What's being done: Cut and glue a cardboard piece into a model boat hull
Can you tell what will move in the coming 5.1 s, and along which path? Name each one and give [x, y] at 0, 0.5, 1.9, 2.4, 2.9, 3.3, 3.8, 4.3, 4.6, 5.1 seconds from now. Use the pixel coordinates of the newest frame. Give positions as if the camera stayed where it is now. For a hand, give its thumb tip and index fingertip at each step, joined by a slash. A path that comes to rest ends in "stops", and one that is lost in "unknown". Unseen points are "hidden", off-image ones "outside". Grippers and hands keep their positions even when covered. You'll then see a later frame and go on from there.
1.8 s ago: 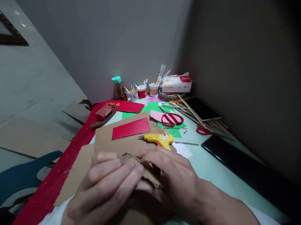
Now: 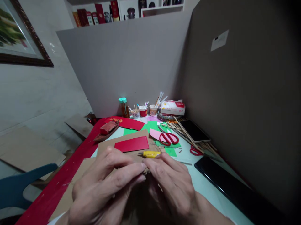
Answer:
brown cardboard boat hull: [143, 203] [109, 223] [132, 182] [137, 181] [138, 183] [141, 181] [131, 189] [133, 195] [133, 194] [133, 192]
left hand: [133, 173]/[146, 169] [106, 160]/[113, 161] [133, 167]/[141, 139] [140, 161]/[148, 146] [140, 165]/[147, 149] [140, 171]/[148, 154] [136, 161]/[144, 148] [139, 166]/[144, 149] [136, 161]/[144, 149] [136, 170]/[142, 150]
right hand: [152, 178]/[144, 168] [124, 164]/[110, 164] [143, 162]/[137, 165] [142, 163]/[134, 169] [137, 170]/[132, 171] [143, 167]/[129, 177] [135, 174]/[135, 176] [137, 174]/[137, 177] [136, 172]/[137, 175] [136, 176]/[136, 178]

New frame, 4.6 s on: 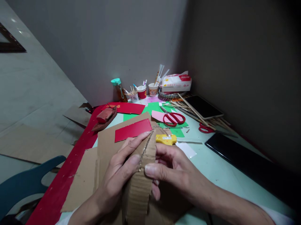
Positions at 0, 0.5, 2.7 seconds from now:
brown cardboard boat hull: [139, 193] [139, 191] [148, 175]
left hand: [139, 151]/[147, 135] [140, 162]/[145, 136] unknown
right hand: [140, 168]/[141, 168] [140, 173]/[141, 171] [154, 154]/[153, 169]

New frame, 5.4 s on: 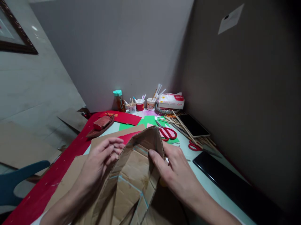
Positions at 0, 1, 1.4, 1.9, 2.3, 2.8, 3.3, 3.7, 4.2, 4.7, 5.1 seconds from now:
brown cardboard boat hull: [132, 186] [138, 196] [139, 187] [142, 188] [142, 180] [131, 204] [135, 212] [135, 218] [134, 217] [131, 216] [135, 204]
left hand: [119, 140]/[122, 137] [134, 154]/[138, 149] [136, 155]/[141, 144] [123, 141]/[141, 145] [122, 147]/[123, 150] [129, 152]/[131, 150] [131, 156]/[135, 156] [133, 159]/[136, 159] [133, 161]/[137, 161] [134, 162]/[139, 162] [115, 144]/[119, 138]
right hand: [150, 149]/[153, 159] [148, 160]/[140, 154] [148, 152]/[140, 146] [149, 149]/[142, 142] [154, 142]/[149, 138] [141, 161]/[138, 158] [143, 159]/[140, 159] [141, 163]/[139, 165] [141, 164]/[136, 168] [140, 164]/[137, 168] [150, 148]/[149, 147]

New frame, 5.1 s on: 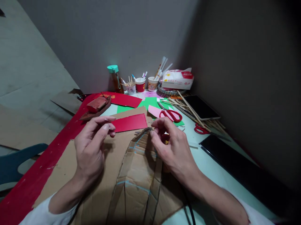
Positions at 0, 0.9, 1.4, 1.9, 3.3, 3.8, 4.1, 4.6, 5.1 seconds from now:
brown cardboard boat hull: [136, 184] [133, 189] [133, 189] [133, 189] [133, 189] [133, 189] [133, 189] [133, 189] [135, 184]
left hand: [111, 126]/[116, 119] [118, 126]/[125, 125] [130, 138]/[130, 114] [136, 140]/[142, 119] [146, 138]/[154, 120] [168, 188]/[200, 150] [107, 141]/[116, 129] [113, 147]/[117, 152] [122, 140]/[126, 136]
right hand: [154, 131]/[152, 129] [161, 116]/[171, 136] [137, 145]/[130, 131] [137, 149]/[132, 150] [150, 150]/[142, 158] [172, 203]/[159, 220] unknown

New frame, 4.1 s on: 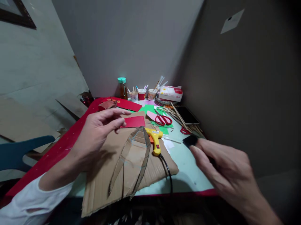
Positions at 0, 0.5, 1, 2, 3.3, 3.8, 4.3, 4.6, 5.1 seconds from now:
brown cardboard boat hull: [132, 162] [132, 162] [134, 160] [144, 161] [150, 161] [150, 166] [143, 163] [137, 157] [140, 145]
left hand: [128, 119]/[132, 115] [122, 132]/[125, 136] [129, 127]/[131, 127] [139, 143]/[142, 144] unknown
right hand: [192, 154]/[206, 172] [165, 140]/[164, 134] [146, 131]/[144, 120] [151, 133]/[144, 131] [138, 142]/[137, 135] [150, 136]/[145, 144] [146, 137]/[138, 131] [147, 128]/[150, 109] [150, 123]/[152, 128]

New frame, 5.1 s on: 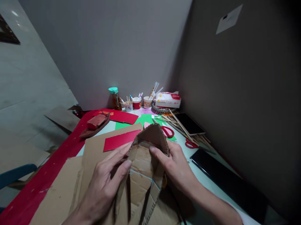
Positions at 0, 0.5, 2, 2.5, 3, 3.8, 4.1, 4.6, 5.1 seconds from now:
brown cardboard boat hull: [140, 178] [153, 172] [183, 185] [150, 193] [137, 192] [131, 196] [136, 202] [134, 208] [136, 209]
left hand: [129, 160]/[134, 148] [105, 145]/[98, 150] unknown
right hand: [149, 148]/[153, 154] [158, 139]/[153, 133] [156, 140]/[148, 147] [147, 154]/[146, 156] [148, 161]/[136, 156] [138, 154]/[137, 144] [138, 155]/[134, 150] [143, 165]/[131, 164] [139, 162]/[130, 160]

